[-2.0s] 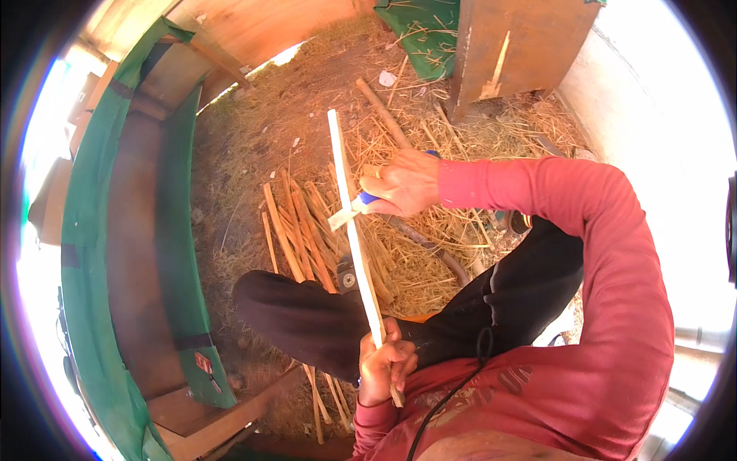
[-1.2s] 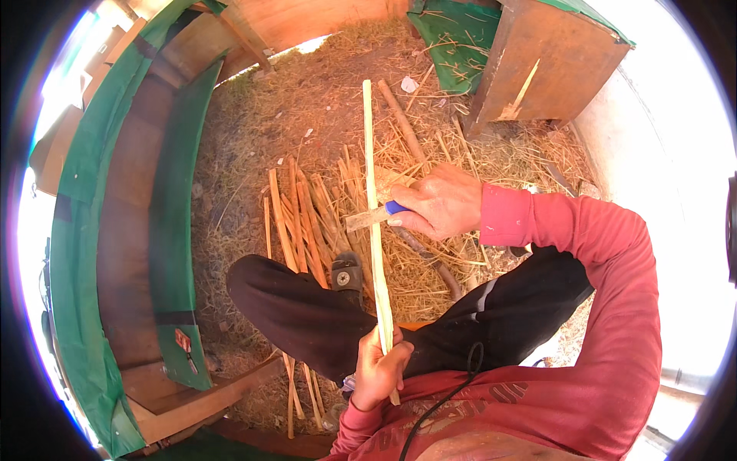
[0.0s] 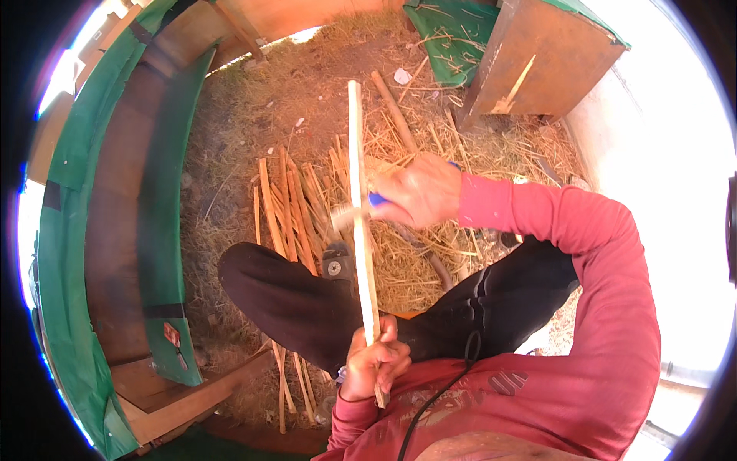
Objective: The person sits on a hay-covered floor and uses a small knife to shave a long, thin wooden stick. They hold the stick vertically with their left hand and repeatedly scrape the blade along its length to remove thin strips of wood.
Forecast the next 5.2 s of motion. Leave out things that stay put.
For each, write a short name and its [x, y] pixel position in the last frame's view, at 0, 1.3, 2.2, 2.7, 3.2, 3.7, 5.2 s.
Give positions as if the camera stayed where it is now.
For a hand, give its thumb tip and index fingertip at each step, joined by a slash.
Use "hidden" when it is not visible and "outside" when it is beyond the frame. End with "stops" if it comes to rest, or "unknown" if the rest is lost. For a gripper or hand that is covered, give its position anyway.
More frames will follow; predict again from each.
long pale wooden stick: [362, 242] [394, 243] [366, 250] [352, 248] [385, 233] [356, 236] [364, 255]
small knife with blue handle: [375, 202] [419, 73] [380, 130] [383, 155] [414, 76] [380, 204] [379, 185]
left hand: [391, 350]/[379, 347] [411, 362]/[401, 368] [399, 360]/[390, 364] [393, 356]/[383, 360] [402, 375]/[395, 379] [392, 351]/[374, 353] [397, 366]/[384, 364]
right hand: [380, 207]/[389, 185] [414, 76]/[426, 81] [378, 147]/[398, 139] [380, 163]/[396, 153] [404, 92]/[419, 97] [386, 212]/[400, 191] [382, 199]/[404, 179]

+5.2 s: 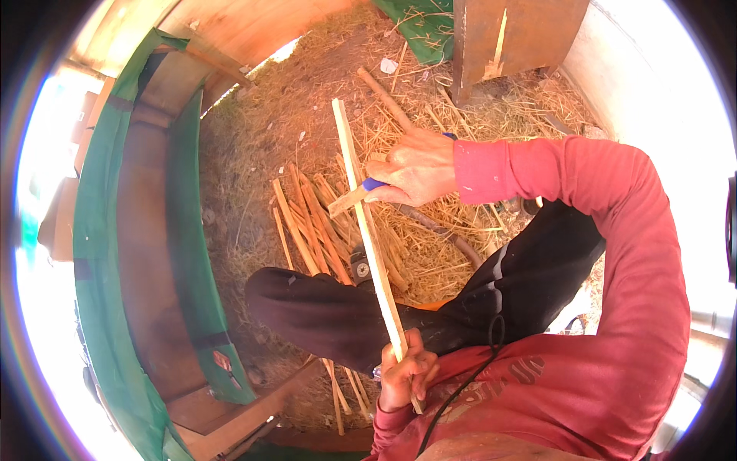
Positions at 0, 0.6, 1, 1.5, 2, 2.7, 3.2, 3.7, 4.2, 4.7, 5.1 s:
long pale wooden stick: [373, 256] [386, 252] [369, 248] [374, 249] [353, 246] [396, 224] [362, 235] [374, 251] [394, 242] [381, 238] [368, 228]
small knife with blue handle: [371, 186] [402, 71] [372, 185] [419, 47] [372, 157] [375, 95] [370, 176] [369, 176] [374, 82] [389, 185] [397, 46]
left hand: [421, 359]/[407, 358] [425, 357]/[413, 355] [416, 360]/[402, 361] [421, 370]/[406, 369] [391, 323]/[408, 330] [429, 352]/[435, 354] [412, 335]/[423, 340] [408, 343]/[425, 358] [413, 355]/[426, 367] [417, 333]/[430, 343] [409, 354]/[423, 361]
right hand: [376, 198]/[395, 173] [403, 79]/[422, 80] [381, 198]/[397, 171] [413, 43]/[436, 54] [380, 172]/[392, 153] [369, 103]/[378, 91] [372, 181]/[384, 168] [369, 175]/[382, 155] [369, 100]/[384, 93] [392, 190]/[404, 170] [392, 54]/[410, 63]

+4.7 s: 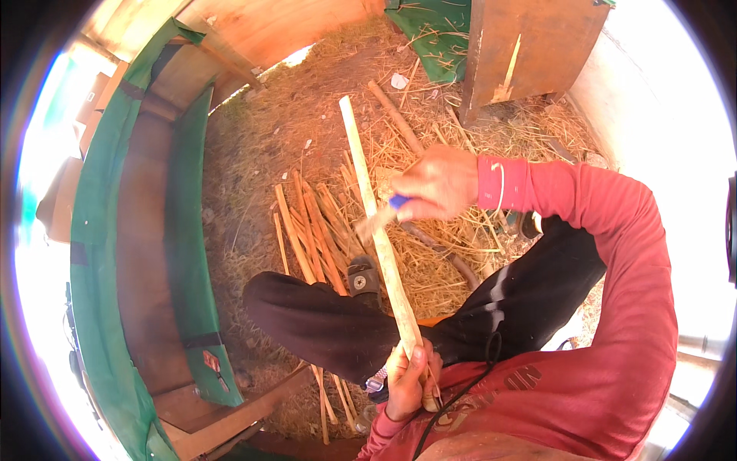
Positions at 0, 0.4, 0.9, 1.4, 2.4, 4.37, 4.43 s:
long pale wooden stick: [386, 254] [374, 242] [396, 262] [380, 264] [400, 259] [382, 245] [383, 244]
small knife with blue handle: [397, 203] [413, 66] [392, 167] [397, 223] [421, 244] [420, 219] [420, 224]
left hand: [416, 347]/[427, 357] [407, 367]/[419, 375] [411, 348]/[429, 364] [386, 331]/[411, 352] [424, 321]/[423, 334] [425, 318]/[419, 322] [426, 319]/[421, 323]
right hand: [400, 208]/[412, 189] [408, 74]/[424, 84] [395, 169]/[409, 162] [402, 235]/[413, 215] [425, 251]/[439, 233] [419, 227]/[430, 205] [420, 242]/[431, 220]

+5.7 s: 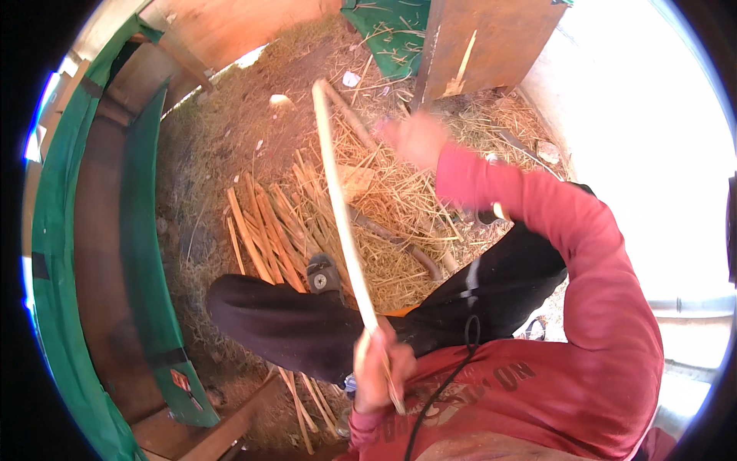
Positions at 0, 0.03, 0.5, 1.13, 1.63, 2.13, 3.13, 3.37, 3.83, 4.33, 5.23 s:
long pale wooden stick: [347, 244] [364, 242] [352, 253] [348, 245] [352, 243] [361, 245] [351, 233] [332, 234] [334, 236] [355, 245] [352, 245]
small knife with blue handle: [386, 127] [405, 87] [375, 230] [376, 153] [367, 213] [373, 195] [383, 163] [377, 210] [374, 224] [368, 227] [360, 187]
left hand: [375, 333]/[393, 352] [380, 342]/[397, 360] [369, 326]/[385, 345] [397, 325]/[394, 331] [404, 330]/[399, 338] [405, 337]/[401, 345] [381, 322]/[400, 319] [367, 318]/[393, 303] [373, 318]/[380, 303] [369, 328]/[390, 310] [390, 325]/[387, 310]
right hand: [388, 137]/[405, 129] [396, 104]/[416, 102] [380, 244]/[388, 221] [376, 162]/[385, 148] [367, 228]/[380, 209] [373, 202]/[382, 190] [384, 179]/[397, 162] [382, 225]/[393, 203] [383, 243]/[387, 217] [375, 242]/[384, 213] [364, 192]/[377, 172]

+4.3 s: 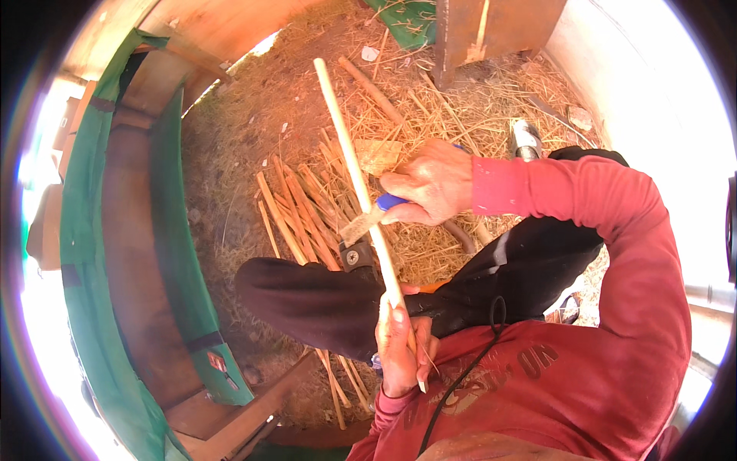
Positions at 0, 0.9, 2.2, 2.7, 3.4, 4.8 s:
long pale wooden stick: [372, 224] [370, 223] [373, 223] [358, 232] [359, 209] [339, 233]
small knife with blue handle: [386, 204] [378, 163] [389, 58] [371, 175] [362, 38] [356, 73]
left hand: [387, 308]/[410, 288] [410, 304]/[408, 289] [385, 323]/[415, 305] [373, 318]/[404, 287] [397, 304]/[397, 274] [359, 313]/[397, 296]
right hand: [393, 219]/[402, 189] [382, 168]/[394, 146] [389, 67]/[400, 65] [374, 191]/[394, 169] [357, 49]/[382, 56] [363, 87]/[367, 70]

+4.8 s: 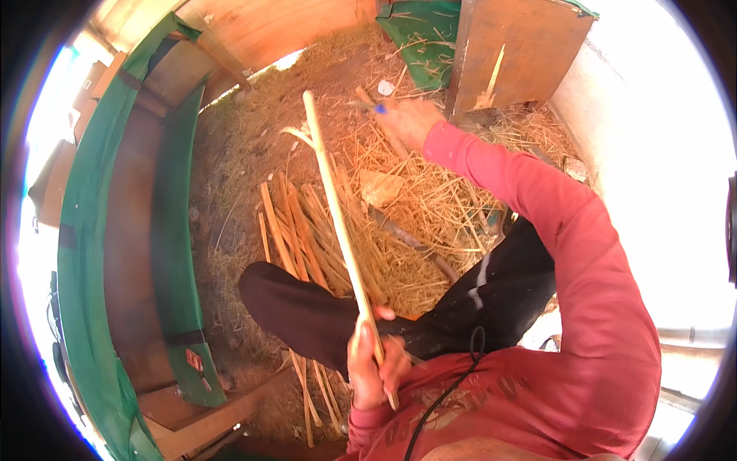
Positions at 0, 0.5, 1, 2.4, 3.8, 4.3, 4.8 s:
long pale wooden stick: [347, 250] [361, 256] [387, 257] [367, 278] [318, 275] [325, 246] [336, 209]
small knife with blue handle: [379, 108] [370, 200] [401, 90] [453, 69] [450, 81] [424, 191] [381, 238]
left hand: [354, 325]/[390, 314] [356, 318]/[387, 306] [383, 349]/[412, 342] [359, 346]/[383, 360] [342, 341]/[361, 345] [349, 330]/[361, 344] [366, 316]/[377, 315]
right hand: [383, 123]/[389, 107] [376, 207]/[373, 190] [402, 95]/[407, 99] [456, 81]/[461, 75] [441, 81]/[454, 83] [413, 222]/[422, 191] [376, 256]/[386, 240]

